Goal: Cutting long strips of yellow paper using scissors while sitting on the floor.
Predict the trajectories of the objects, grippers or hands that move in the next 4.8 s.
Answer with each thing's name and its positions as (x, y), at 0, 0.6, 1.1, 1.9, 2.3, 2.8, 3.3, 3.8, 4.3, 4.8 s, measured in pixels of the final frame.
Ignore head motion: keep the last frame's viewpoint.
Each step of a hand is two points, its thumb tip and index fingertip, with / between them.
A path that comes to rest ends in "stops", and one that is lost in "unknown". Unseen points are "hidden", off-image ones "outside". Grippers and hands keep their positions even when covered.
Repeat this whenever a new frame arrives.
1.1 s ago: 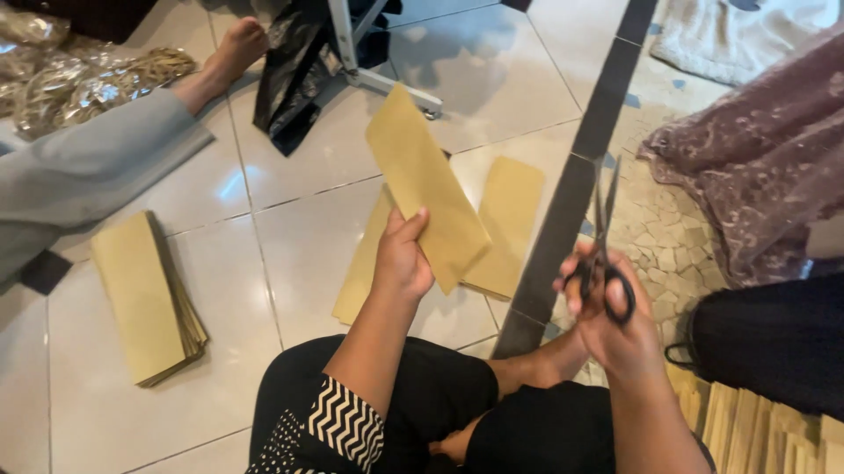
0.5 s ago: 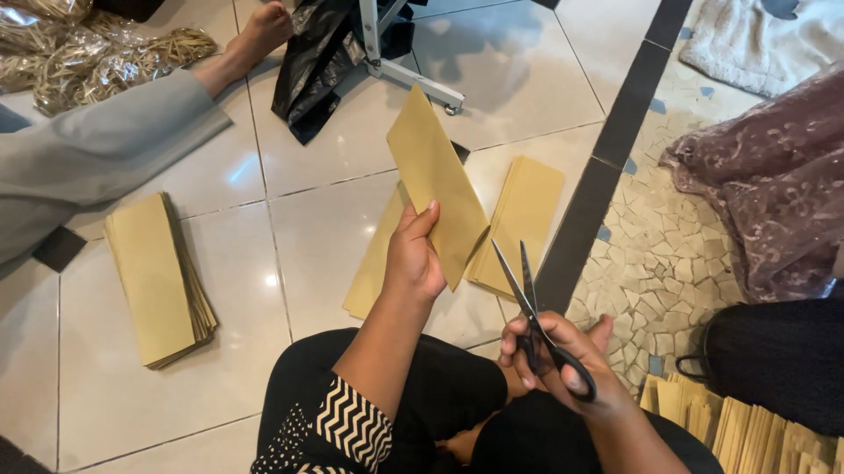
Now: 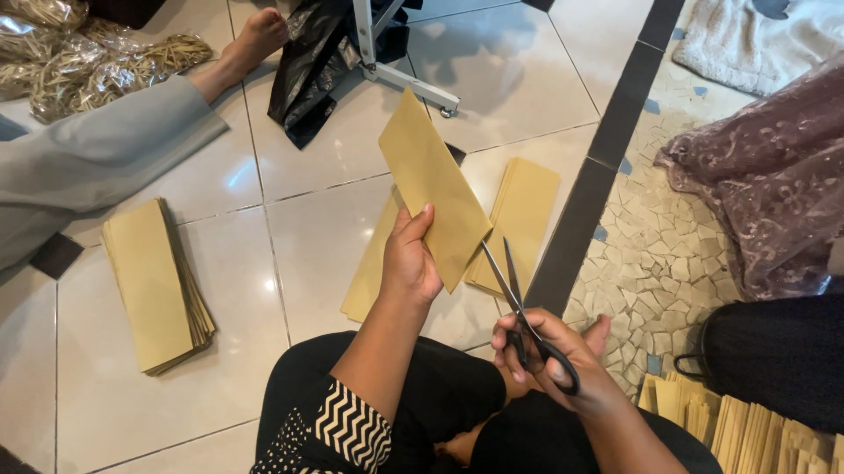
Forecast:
folded yellow paper sheet: (435, 188) (399, 148) (380, 139) (363, 137) (382, 141) (422, 153) (411, 147) (414, 151) (400, 150) (418, 157)
black-handled scissors: (521, 319) (521, 315) (516, 317) (510, 319) (510, 317) (520, 308) (516, 303) (518, 303) (506, 303) (517, 305)
left hand: (429, 207)/(429, 188) (418, 197)/(403, 165) (409, 196)/(387, 158) (392, 190)/(369, 153) (409, 198)/(389, 159) (436, 208)/(421, 169) (432, 205)/(415, 168) (438, 208)/(421, 172) (438, 208)/(418, 180) (449, 211)/(430, 175)
right hand: (555, 362)/(503, 323) (550, 358)/(506, 314) (549, 361)/(503, 319) (537, 364)/(499, 322) (532, 361)/(497, 320) (537, 352)/(504, 309) (513, 343)/(514, 296) (531, 350)/(513, 302) (500, 349)/(509, 282) (546, 350)/(501, 301)

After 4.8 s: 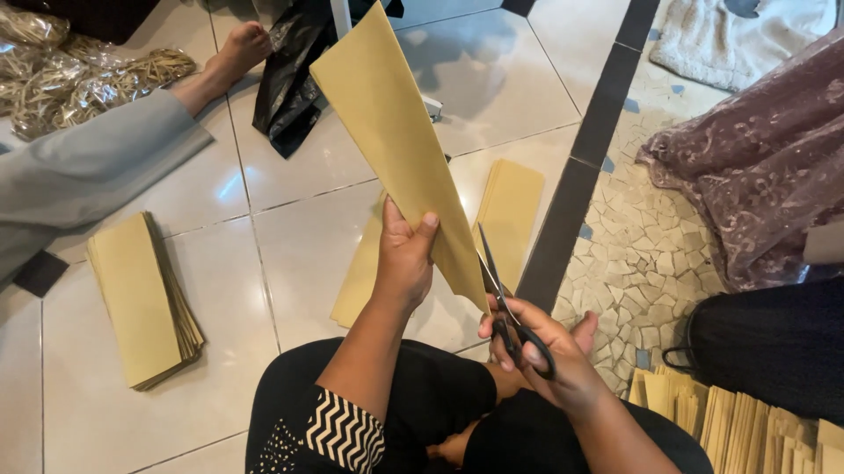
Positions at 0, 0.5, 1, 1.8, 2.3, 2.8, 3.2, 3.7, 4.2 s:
folded yellow paper sheet: (401, 161) (429, 163) (449, 180) (466, 183) (491, 199) (511, 214) (477, 242) (495, 264) (511, 275)
black-handled scissors: (502, 303) (510, 295) (516, 294) (526, 280) (541, 271) (559, 258) (531, 278) (541, 270) (560, 259)
left hand: (433, 213)/(413, 178) (440, 216)/(427, 181) (456, 227)/(445, 192) (471, 236)/(460, 198) (487, 249)/(481, 211) (505, 263)/(498, 219) (460, 230)/(450, 195) (483, 247)/(475, 213) (493, 255)/(493, 226)
right hand: (531, 346)/(487, 299) (530, 342)/(508, 289) (534, 338)/(499, 290) (534, 327)/(512, 284) (542, 317)/(522, 281) (559, 309)/(537, 271) (539, 323)/(522, 281) (545, 317)/(530, 276) (558, 306)/(548, 269)

